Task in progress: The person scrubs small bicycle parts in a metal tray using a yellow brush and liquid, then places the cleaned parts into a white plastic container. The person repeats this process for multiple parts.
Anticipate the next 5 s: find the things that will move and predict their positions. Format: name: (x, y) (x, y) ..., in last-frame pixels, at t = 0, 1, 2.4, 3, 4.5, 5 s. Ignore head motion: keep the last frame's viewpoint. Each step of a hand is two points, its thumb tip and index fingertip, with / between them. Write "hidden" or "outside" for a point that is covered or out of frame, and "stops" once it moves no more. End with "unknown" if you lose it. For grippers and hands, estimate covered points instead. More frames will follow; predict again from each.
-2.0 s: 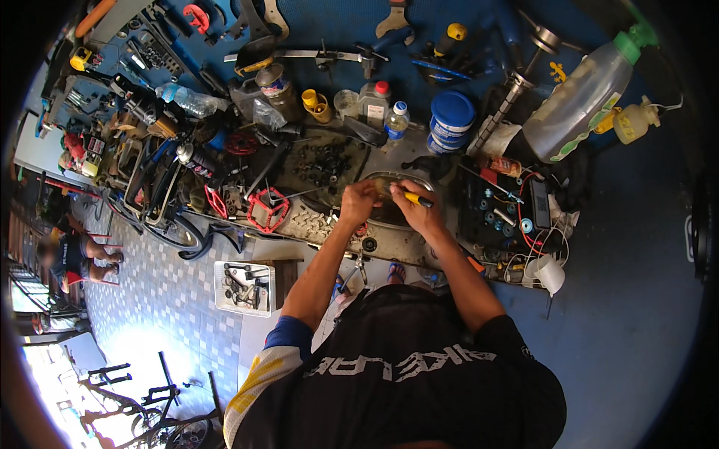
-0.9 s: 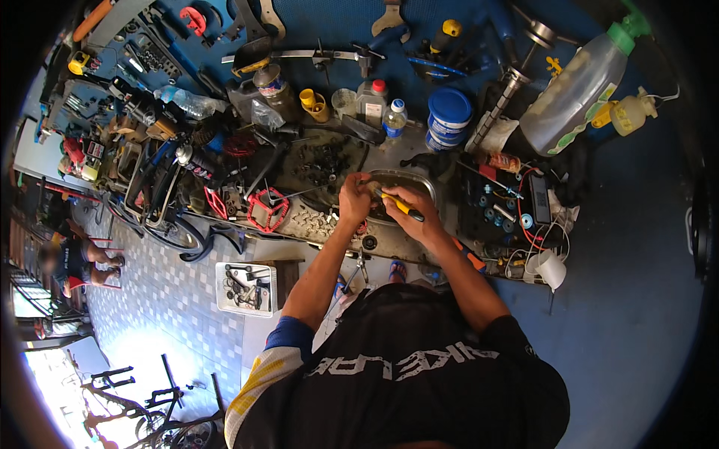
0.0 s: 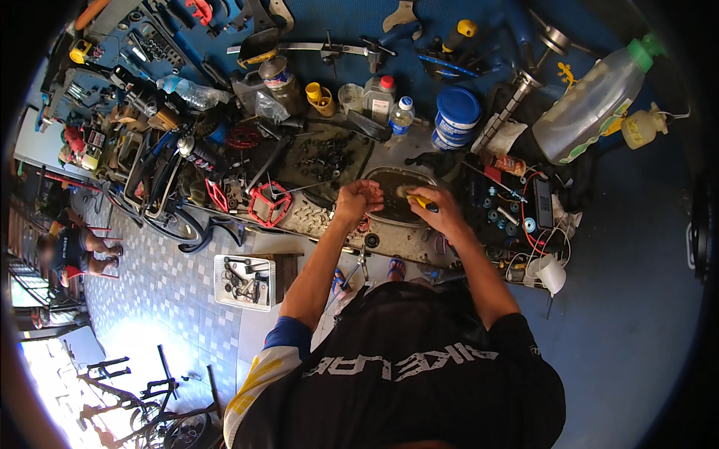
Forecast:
metal air blow gun with hose: (363, 259) (363, 259) (362, 251) (359, 253) (259, 368) (265, 357)
small metal bicycle part: (372, 196) (372, 182) (276, 292) (252, 359) (259, 348) (257, 337)
left hand: (373, 191)/(378, 185) (378, 180)/(376, 171) (276, 289)/(278, 284) (247, 353)/(247, 351) (253, 347)/(253, 342) (257, 337)/(255, 332)
right hand: (410, 202)/(411, 193) (408, 192)/(410, 189) (351, 262)/(361, 248) (357, 234)/(358, 235) (268, 358)/(276, 348) (272, 349)/(280, 340)

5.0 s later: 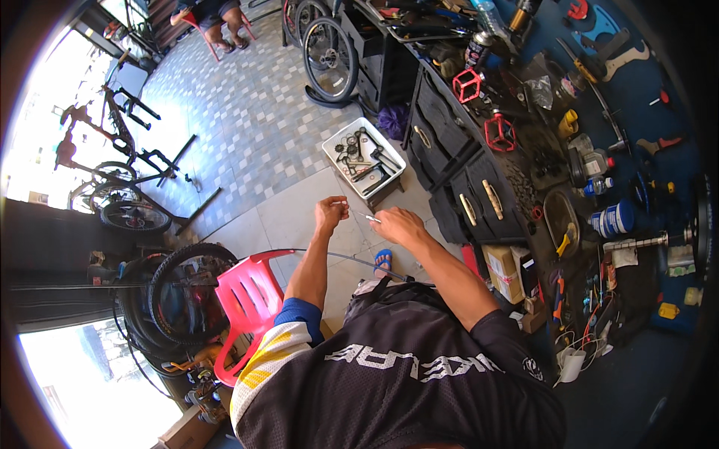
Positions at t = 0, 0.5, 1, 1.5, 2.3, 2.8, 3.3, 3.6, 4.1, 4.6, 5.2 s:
yellow-handled brush: (566, 239) (566, 239) (566, 239) (566, 239) (561, 238) (581, 238) (571, 240) (570, 242) (569, 245) (575, 235) (581, 238)
metal air blow gun with hose: (379, 221) (477, 240) (518, 251) stops
small metal bicycle part: (342, 204) (347, 163) hidden hidden hidden hidden hidden hidden hidden hidden hidden
left hand: (342, 203)/(345, 199) (353, 166)/(342, 161) (440, 155)/(439, 155) (549, 197)/(553, 194) (539, 202)/(542, 201) (552, 207)/(554, 201) (552, 210)/(550, 207) (549, 212)/(549, 209) (548, 208)/(548, 208) (555, 206)/(555, 206) (555, 207)/(556, 204)
right hand: (374, 223)/(383, 224) (471, 246)/(476, 246) (501, 249)/(503, 249) (488, 266)/(491, 267) (549, 254)/(560, 245) (578, 237)/(582, 238) (566, 235)/(571, 238) (565, 239)/(571, 239) (566, 240)/(569, 243) (574, 224)/(569, 227) (577, 226)/(576, 223)

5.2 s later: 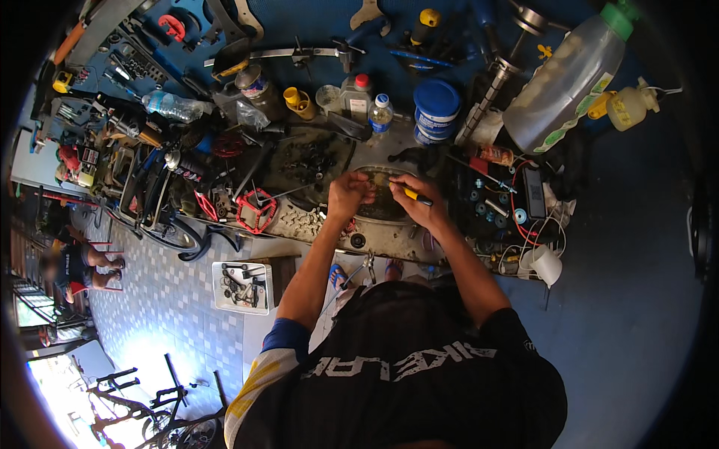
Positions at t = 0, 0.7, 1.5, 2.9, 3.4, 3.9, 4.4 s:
yellow-handled brush: (409, 193) (394, 194) (412, 198) (412, 198) (406, 189) (404, 208) (404, 205)
small metal ring-shaped bicycle part: (370, 186) (364, 181) (368, 187) (364, 187) (363, 183) (366, 173) (340, 186)
left hand: (366, 185)/(367, 178) (367, 184)/(366, 172) (367, 184)/(370, 178) (364, 186)/(367, 175) (364, 188)/(364, 170) (370, 170)/(371, 164) (347, 182)/(342, 178)
right hand: (391, 190)/(391, 183) (385, 191)/(387, 185) (402, 198)/(406, 194) (404, 199)/(406, 191) (389, 188)/(391, 183) (415, 212)/(403, 196) (392, 282)/(389, 274)

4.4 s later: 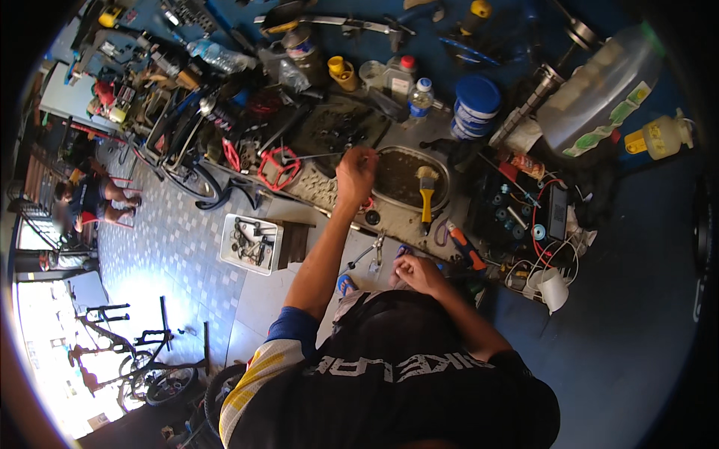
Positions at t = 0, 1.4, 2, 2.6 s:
metal air blow gun with hose: (379, 247) (254, 319) (257, 315) (311, 276)
small metal ring-shaped bicycle part: (366, 161) (254, 310) (251, 304) (251, 288)
left hand: (373, 157)/(370, 153) (250, 310)/(250, 306) (250, 304)/(249, 300) (250, 287)/(248, 284)
right hand: (397, 269)/(396, 259) (260, 323)/(267, 315) (261, 319)/(269, 311) (320, 284)/(322, 274)

